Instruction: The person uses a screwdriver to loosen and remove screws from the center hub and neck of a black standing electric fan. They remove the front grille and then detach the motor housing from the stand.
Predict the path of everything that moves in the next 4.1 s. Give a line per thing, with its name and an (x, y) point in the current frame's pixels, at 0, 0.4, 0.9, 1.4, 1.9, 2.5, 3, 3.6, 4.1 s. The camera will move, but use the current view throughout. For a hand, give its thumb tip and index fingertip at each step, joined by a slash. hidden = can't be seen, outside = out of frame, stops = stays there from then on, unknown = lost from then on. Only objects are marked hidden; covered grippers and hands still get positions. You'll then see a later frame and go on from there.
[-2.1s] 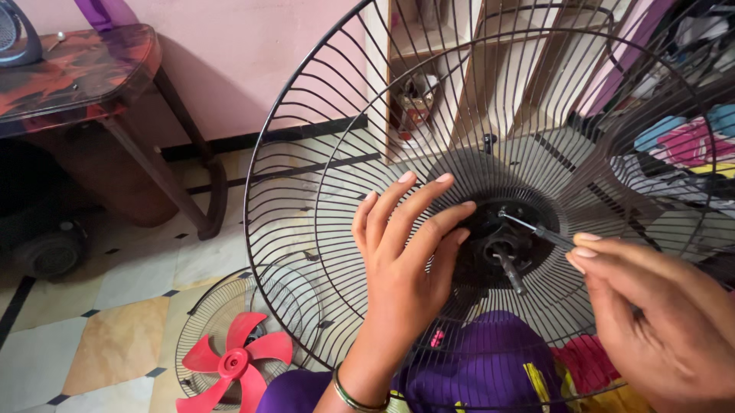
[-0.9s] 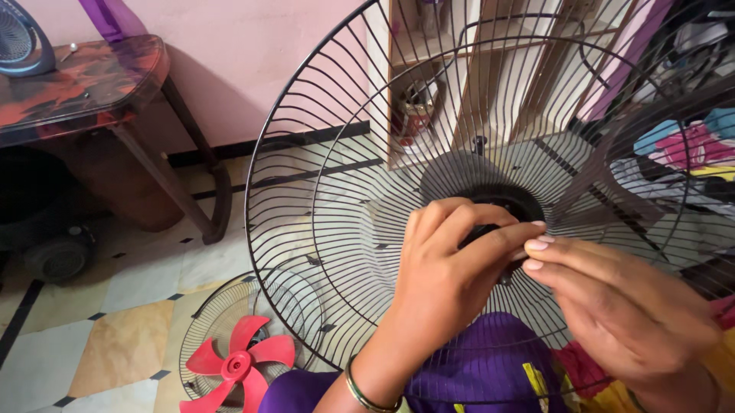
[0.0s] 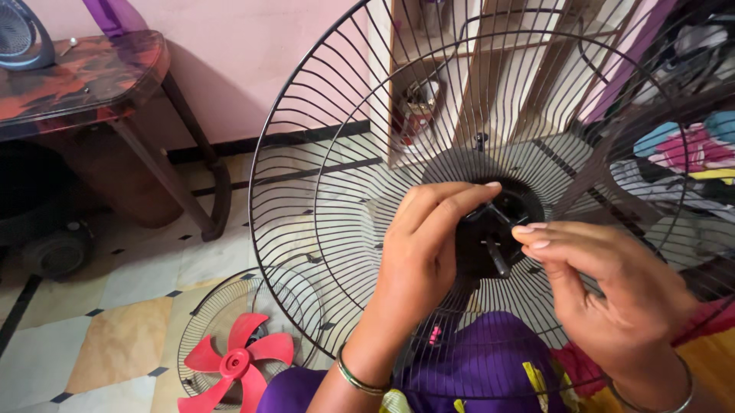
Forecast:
small dark-handled screwdriver: (512, 226) (512, 224) (534, 233) (535, 227) (531, 227) (532, 228) (525, 225) (546, 217) (546, 230)
left hand: (455, 217)/(487, 185) (473, 217)/(489, 191) (473, 221)/(491, 197) (473, 224)/(491, 200) (475, 226)/(493, 203) (461, 235)/(480, 214) (463, 233)/(486, 211) (451, 237)/(475, 215) (455, 247)/(479, 221)
right hand: (533, 237)/(541, 232) (537, 238)/(546, 235) (571, 247)/(593, 238) (556, 242)/(581, 233) (552, 240)/(575, 229) (556, 238)/(565, 237) (547, 239)/(557, 232) (576, 226)/(602, 215) (576, 239)/(597, 230)

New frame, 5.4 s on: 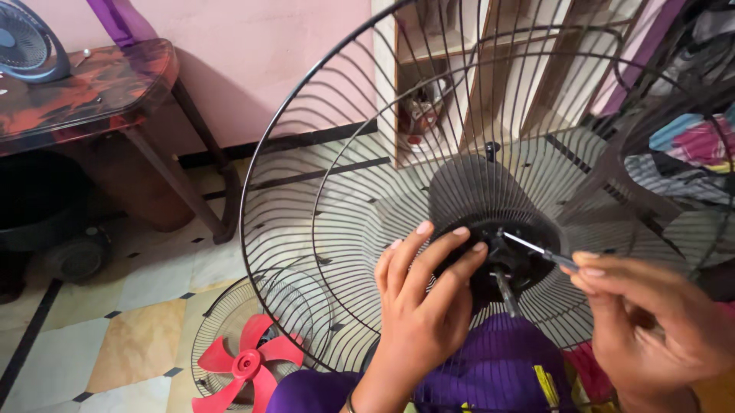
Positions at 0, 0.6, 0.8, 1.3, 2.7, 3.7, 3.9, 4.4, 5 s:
black standing fan with wire rear grille: (501, 262) (500, 291) (499, 296) (495, 305) (373, 263) (135, 309) (103, 317) (99, 323) (87, 334)
small dark-handled screwdriver: (551, 256) (555, 296) (577, 318) hidden hidden hidden hidden hidden hidden
left hand: (459, 278)/(478, 252) (460, 311)/(477, 293) (457, 313)/(476, 296) (453, 328)/(466, 304) (323, 314)/(322, 259) (21, 349)/(38, 305) (21, 321)/(48, 299) (26, 324)/(76, 280) (25, 355)/(32, 314)
right hand: (591, 272)/(601, 264) (599, 305)/(614, 299) (634, 314)/(643, 310) (710, 343)/outside (420, 246)/(438, 170) (184, 287)/(188, 192) (173, 310)/(187, 206) (170, 308)/(167, 202) (163, 308)/(157, 203)

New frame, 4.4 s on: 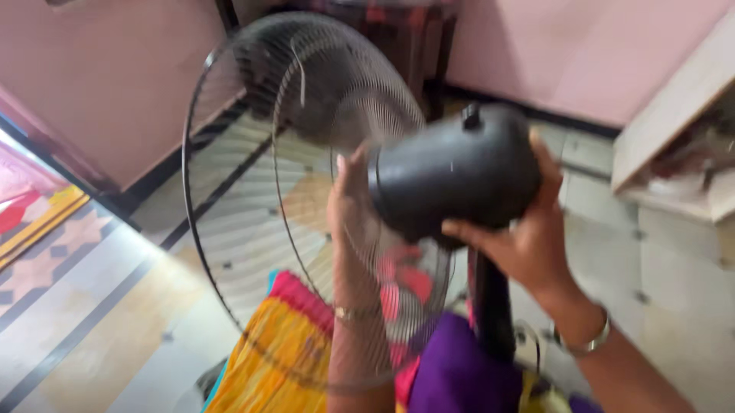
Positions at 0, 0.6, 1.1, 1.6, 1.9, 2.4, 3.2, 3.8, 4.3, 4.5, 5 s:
black standing fan with wire rear grille: (390, 195) (376, 197) (511, 207) (577, 273) outside outside outside outside outside stops
small dark-handled screwdriver: hidden hidden (355, 370) (355, 370) (355, 370) (544, 405) outside (715, 383) outside outside outside
left hand: (342, 160)/(381, 146) (331, 182)/(351, 156) (493, 206)/(476, 169) (628, 307)/(585, 260) outside outside outside outside outside outside outside
right hand: (450, 224)/(536, 129) (438, 217)/(504, 120) (606, 186)/(608, 156) (725, 277)/outside outside outside outside outside outside outside outside

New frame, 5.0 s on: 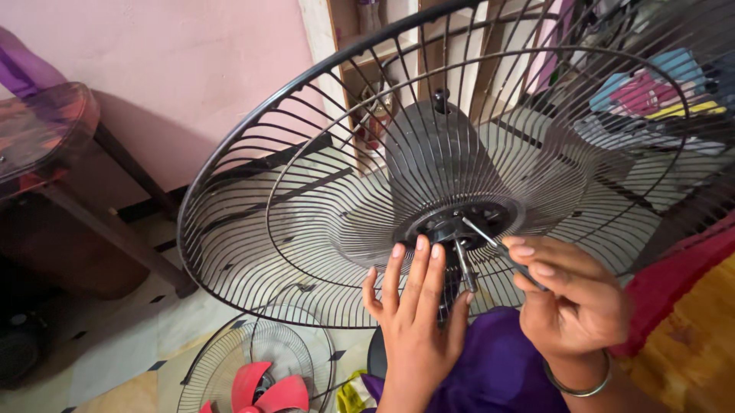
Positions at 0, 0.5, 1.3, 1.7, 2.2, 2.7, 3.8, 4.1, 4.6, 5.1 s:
black standing fan with wire rear grille: (457, 227) (456, 229) (446, 200) (442, 185) (443, 182) (440, 174) (439, 174) (437, 172) (437, 173) (436, 178)
small dark-handled screwdriver: (505, 254) (506, 254) (494, 201) (476, 173) (481, 151) (455, 152) (458, 166) (456, 164) (459, 166) (461, 168)
right hand: (520, 269)/(542, 263) (503, 262)/(531, 258) (528, 217)/(552, 212) (514, 179)/(529, 166) (509, 152)/(519, 134) (488, 137)/(483, 129) (479, 154)/(480, 144) (465, 158)/(462, 141) (472, 156)/(465, 147) (471, 164)/(488, 150)

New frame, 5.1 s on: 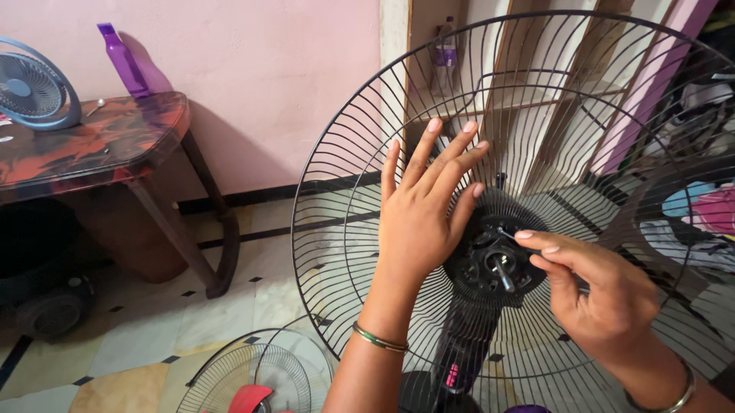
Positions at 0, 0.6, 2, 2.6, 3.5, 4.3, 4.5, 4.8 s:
small dark-handled screwdriver: (519, 240) (526, 234) (535, 240) (536, 242) (527, 246) (536, 247) (536, 244) (540, 240)
right hand: (535, 250)/(556, 243) (541, 238)/(561, 237) (539, 247)/(575, 245) (538, 253)/(576, 248) (538, 256)/(550, 259) (546, 253)/(573, 248) (541, 251)/(576, 245) (545, 246)/(583, 245)

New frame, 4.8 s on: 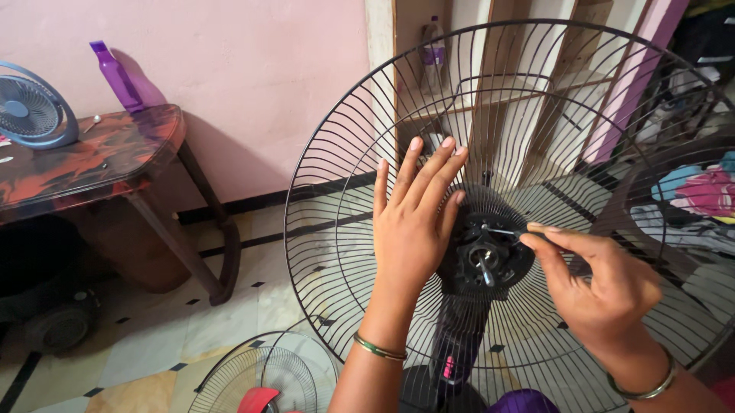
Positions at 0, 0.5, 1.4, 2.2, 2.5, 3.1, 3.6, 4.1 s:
left hand: (459, 193)/(459, 149) (460, 194)/(460, 149) (481, 226)/(460, 152) (474, 231)/(459, 152) stops
right hand: (525, 238)/(559, 235) (524, 250)/(558, 244) (524, 247)/(548, 243) (524, 245)/(541, 241) (526, 247)/(538, 246) (521, 248)/(534, 245) (535, 227)/(554, 212) (521, 243)/(525, 238)

